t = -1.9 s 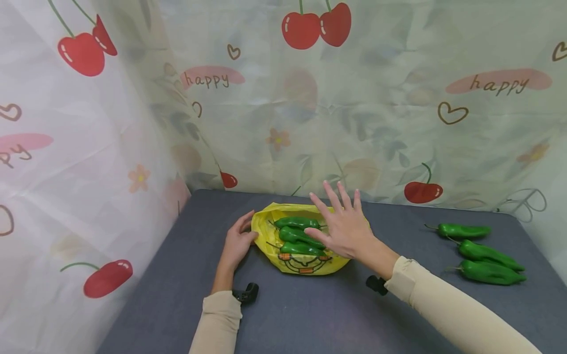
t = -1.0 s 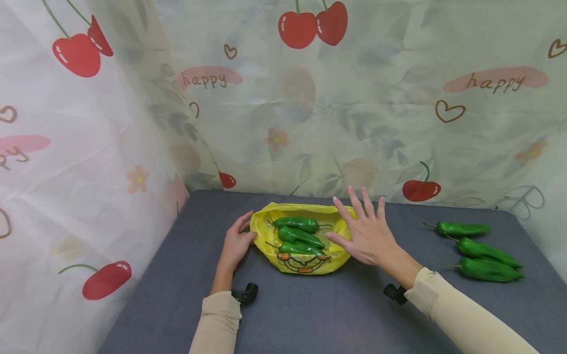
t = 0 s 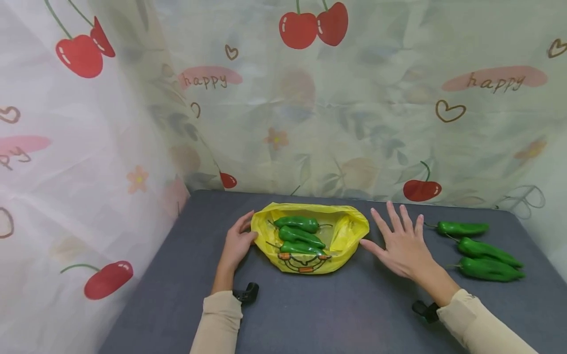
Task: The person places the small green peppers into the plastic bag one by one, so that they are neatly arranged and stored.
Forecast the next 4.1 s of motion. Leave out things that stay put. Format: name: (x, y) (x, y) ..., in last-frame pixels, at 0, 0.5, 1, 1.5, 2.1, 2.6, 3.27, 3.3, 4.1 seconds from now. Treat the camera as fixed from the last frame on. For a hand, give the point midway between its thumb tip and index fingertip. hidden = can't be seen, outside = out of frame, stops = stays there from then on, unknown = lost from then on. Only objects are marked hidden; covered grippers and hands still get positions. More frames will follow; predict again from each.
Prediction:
right hand: (365, 224) (381, 225) (402, 223) (427, 223) (455, 230) (474, 239) (476, 242) (476, 242) (482, 238)

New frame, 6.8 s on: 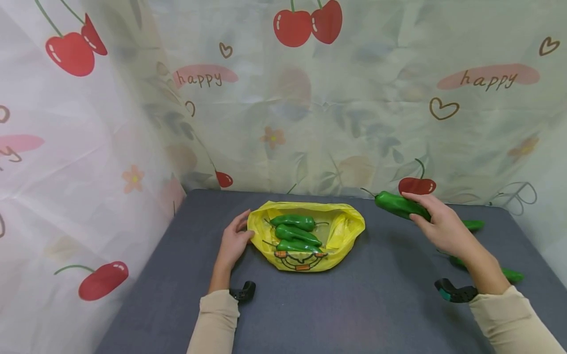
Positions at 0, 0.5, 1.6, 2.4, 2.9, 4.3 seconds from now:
green pepper: (403, 206) (384, 202) (337, 201) (308, 205) (294, 211) (294, 220)
right hand: (401, 204) (382, 201) (339, 199) (312, 201) (297, 206) (288, 200)

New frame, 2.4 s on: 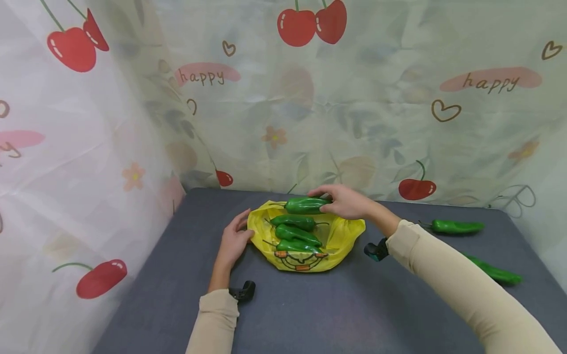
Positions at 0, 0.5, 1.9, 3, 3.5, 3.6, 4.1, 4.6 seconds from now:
green pepper: (309, 206) (295, 211) (295, 220) stops
right hand: (313, 201) (298, 206) (289, 200) unknown

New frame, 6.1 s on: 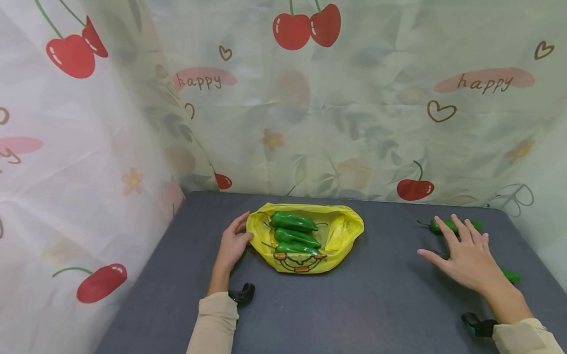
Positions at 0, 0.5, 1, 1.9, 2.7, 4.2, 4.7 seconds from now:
long green pepper: (505, 275) (505, 275) (505, 275) (477, 262) (460, 250) (405, 224) (391, 219)
right hand: (423, 231) (448, 239) (463, 250) (460, 257) (444, 244) (398, 221) (384, 215)

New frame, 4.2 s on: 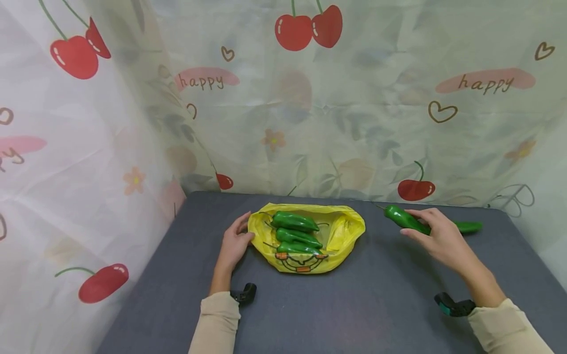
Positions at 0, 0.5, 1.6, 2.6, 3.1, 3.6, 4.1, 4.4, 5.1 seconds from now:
long green pepper: (410, 222) (392, 216) (355, 211) (313, 213) (295, 222) (290, 224) (299, 240) stops
right hand: (399, 221) (385, 215) (350, 211) (310, 214) (293, 220) (287, 223) (289, 222) (288, 219) (297, 198)

